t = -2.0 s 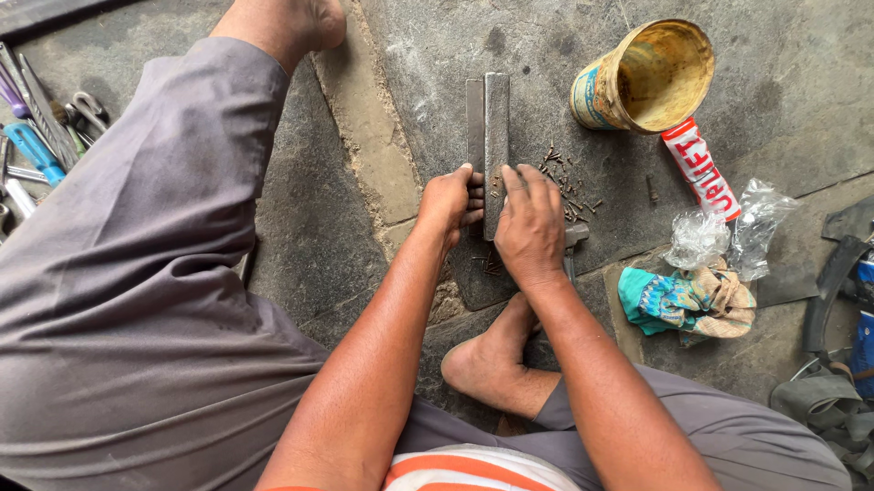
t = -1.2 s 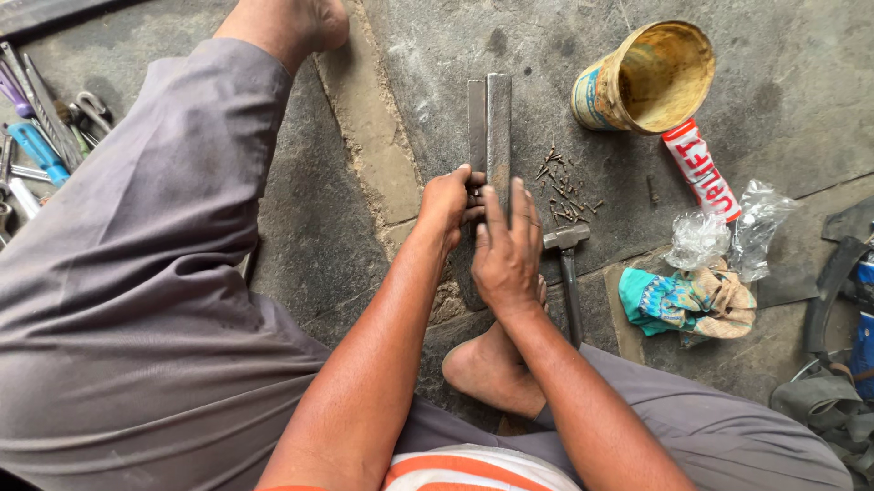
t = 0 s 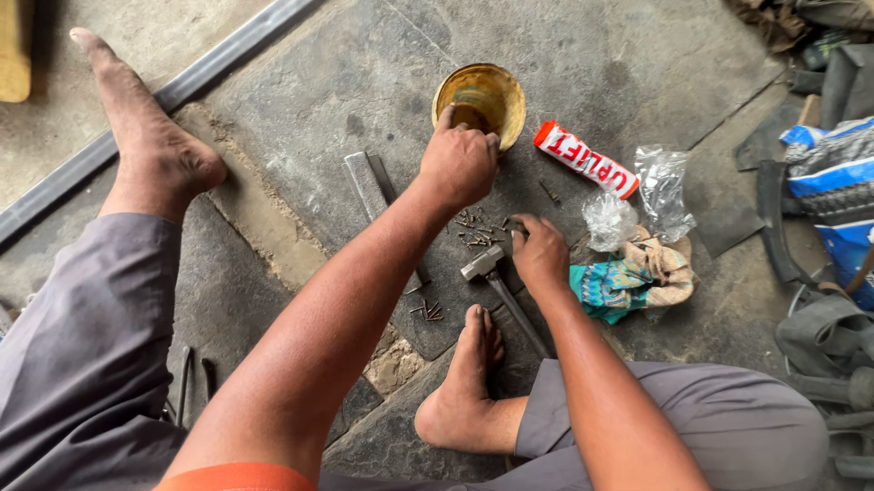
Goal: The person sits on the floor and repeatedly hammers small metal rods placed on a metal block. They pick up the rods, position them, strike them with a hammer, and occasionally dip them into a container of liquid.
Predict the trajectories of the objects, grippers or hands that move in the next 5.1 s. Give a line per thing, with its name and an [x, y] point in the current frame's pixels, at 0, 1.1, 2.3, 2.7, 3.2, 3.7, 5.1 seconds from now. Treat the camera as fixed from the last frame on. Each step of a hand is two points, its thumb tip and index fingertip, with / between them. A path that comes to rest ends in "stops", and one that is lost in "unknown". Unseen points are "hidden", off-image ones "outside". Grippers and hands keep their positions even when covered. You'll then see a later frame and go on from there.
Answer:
small steel hammer: [504, 295] [504, 295] [477, 272] [475, 248] [385, 266] [381, 265] [397, 254]
small metal rod: [507, 222] [385, 239] hidden hidden hidden hidden hidden
left hand: [496, 160]/[485, 151] [347, 226]/[370, 222] [334, 208]/[351, 214] [306, 226]/[335, 231] [309, 220]/[351, 211] [327, 229]/[366, 226] [358, 218]/[376, 220]
right hand: [515, 232]/[516, 217] [389, 245]/[389, 233] [476, 289]/[495, 275] [478, 255]/[495, 245] [389, 276]/[403, 260] [387, 278]/[407, 253] [405, 270]/[420, 252]

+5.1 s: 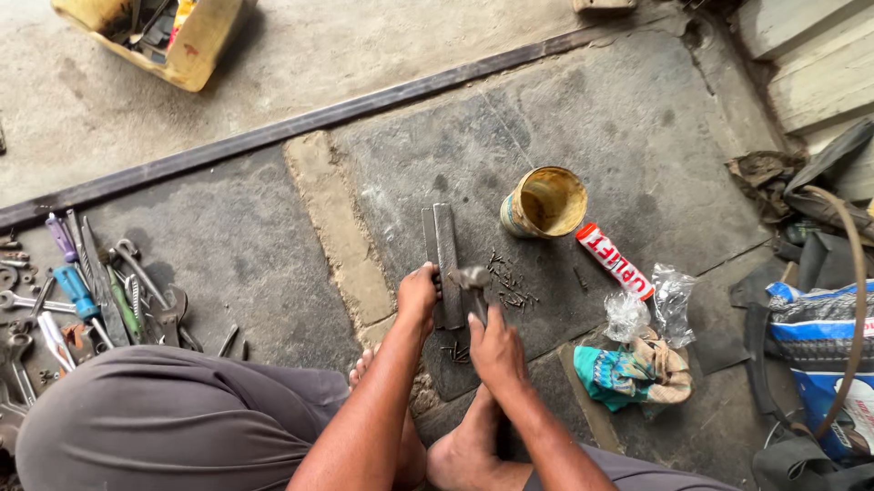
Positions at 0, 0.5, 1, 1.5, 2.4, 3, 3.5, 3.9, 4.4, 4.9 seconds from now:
small steel hammer: [478, 300] [470, 291] [519, 322] [493, 288] [559, 342] stops
left hand: [428, 265]/[442, 271] [431, 274]/[441, 277] [450, 277]/[438, 272] [426, 265]/[441, 274] [452, 280]/[442, 277] [443, 283]/[442, 276] [421, 271]/[445, 280] [421, 272]/[445, 281] [429, 227]/[456, 231] [561, 172]/[540, 197]
right hand: [473, 318]/[486, 306] [472, 316]/[487, 308] [509, 329]/[520, 334] [481, 302]/[496, 291] [547, 343]/[553, 355] [448, 289]/[455, 285] [451, 308]/[458, 297] [442, 318]/[443, 301] [533, 343]/[541, 339] [524, 336]/[529, 330]

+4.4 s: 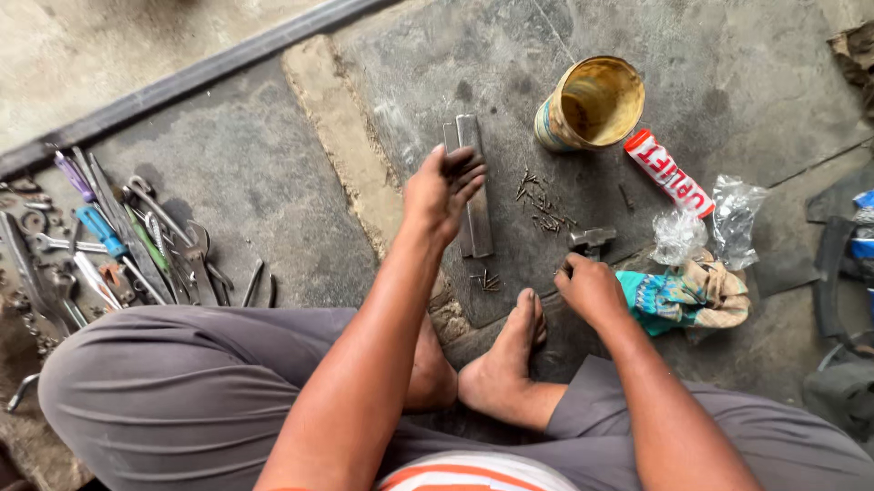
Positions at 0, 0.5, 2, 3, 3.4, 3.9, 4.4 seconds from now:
left hand: [436, 147]/[469, 150] [599, 65]/[571, 101] [385, 190]/[384, 184] [453, 121]/[445, 114] [601, 89]/[610, 77] [547, 137]/[539, 112] [475, 185]/[487, 194]
right hand: [557, 272]/[567, 267] [548, 265]/[554, 258] [511, 284]/[515, 269] [515, 281]/[519, 266] [517, 281]/[522, 267] [520, 263]/[527, 250] [567, 217]/[579, 196]

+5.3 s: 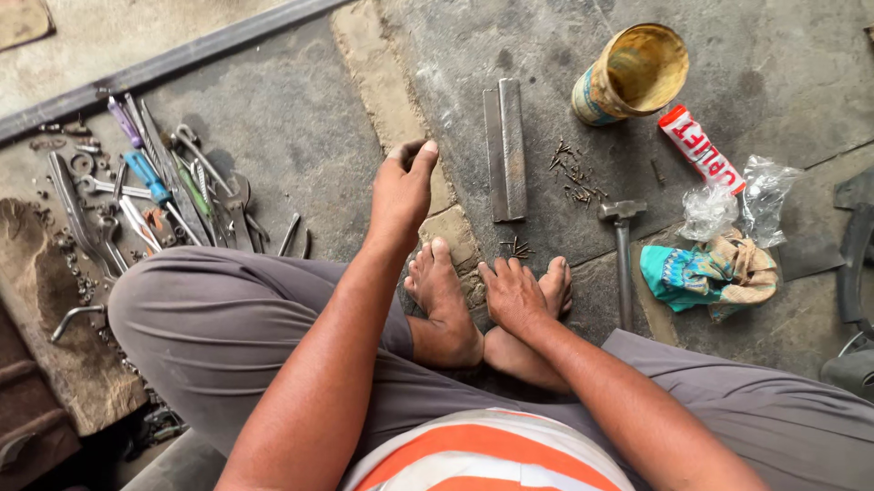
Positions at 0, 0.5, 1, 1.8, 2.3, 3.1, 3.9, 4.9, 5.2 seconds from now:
left hand: [431, 146]/[426, 145] [427, 143]/[426, 146] [433, 145]/[432, 148] [437, 144]/[431, 146] [449, 153]/[444, 152] [504, 166]/[497, 171] [482, 141]/[499, 154] [475, 136]/[497, 152] [473, 136]/[497, 156]
right hand: [490, 288]/[482, 266] [494, 274]/[493, 265] [479, 277]/[484, 272] [536, 243]/[544, 226] [674, 55]/[682, 45] [575, 181]/[580, 173] [518, 170]/[524, 162] stops

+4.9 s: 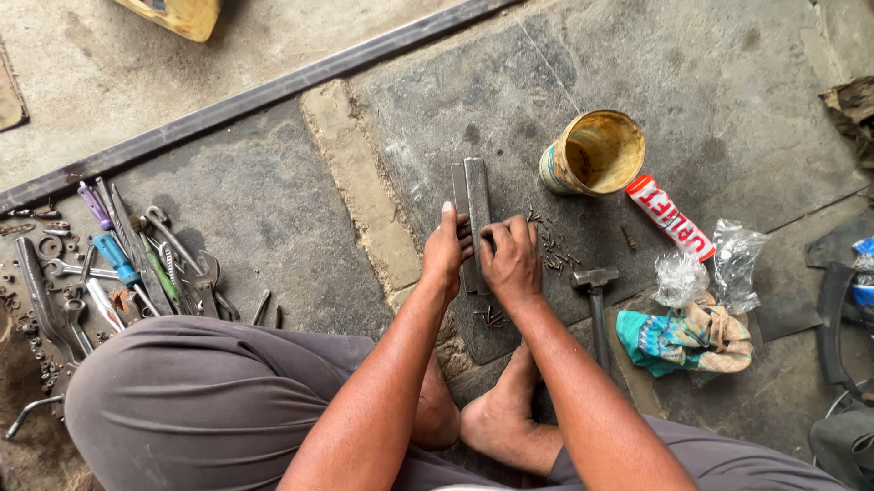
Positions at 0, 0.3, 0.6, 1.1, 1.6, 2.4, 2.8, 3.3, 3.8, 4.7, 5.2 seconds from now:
small steel hammer: [598, 315] [598, 315] [597, 310] [596, 302] [506, 273] [514, 280] [515, 267] [525, 278] [485, 264] [542, 288] [559, 305]
left hand: [446, 207]/[468, 217] [444, 206]/[468, 220] [439, 205]/[464, 218] [443, 206]/[466, 221] [439, 205]/[466, 223] [443, 210]/[469, 225] [439, 214]/[470, 230] [467, 223]/[467, 225] [448, 217]/[466, 228] [470, 235]/[467, 229] [480, 242]/[471, 232]
right hand: [482, 243]/[488, 232] [482, 241]/[486, 228] [558, 265]/[579, 247] [590, 317]/[610, 306] [501, 287]/[514, 274] [502, 292]/[515, 281] [498, 282]/[517, 263] [513, 288]/[530, 282] [492, 285]/[504, 263] [532, 295]/[547, 296] [541, 288]/[547, 280]

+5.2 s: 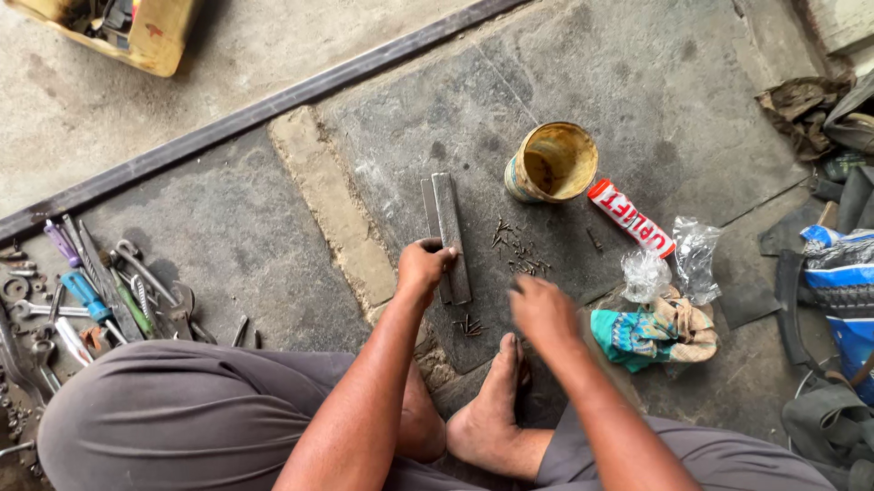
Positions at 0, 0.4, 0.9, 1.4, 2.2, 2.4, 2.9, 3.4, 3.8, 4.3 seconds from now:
small steel hammer: [533, 307] [546, 320] stops
small metal rod: hidden hidden hidden hidden hidden hidden hidden [542, 259] [451, 244] [442, 245]
left hand: [454, 252]/[445, 245] [451, 249]/[443, 241] [441, 251]/[447, 244] [462, 244]/[462, 249] [519, 178]/[515, 187] [560, 142]/[559, 144] [571, 165]/[587, 154] [455, 159]/[448, 153] [397, 228]/[399, 227] [416, 237]/[424, 238]
right hand: [514, 292]/[520, 284] [456, 253]/[463, 247] [460, 253]/[463, 245] [465, 252]/[472, 243] [567, 272]/[574, 266] [541, 294]/[545, 290] [556, 264]/[559, 255] [547, 263]/[549, 257] [452, 249]/[456, 243] [444, 252]/[445, 238]

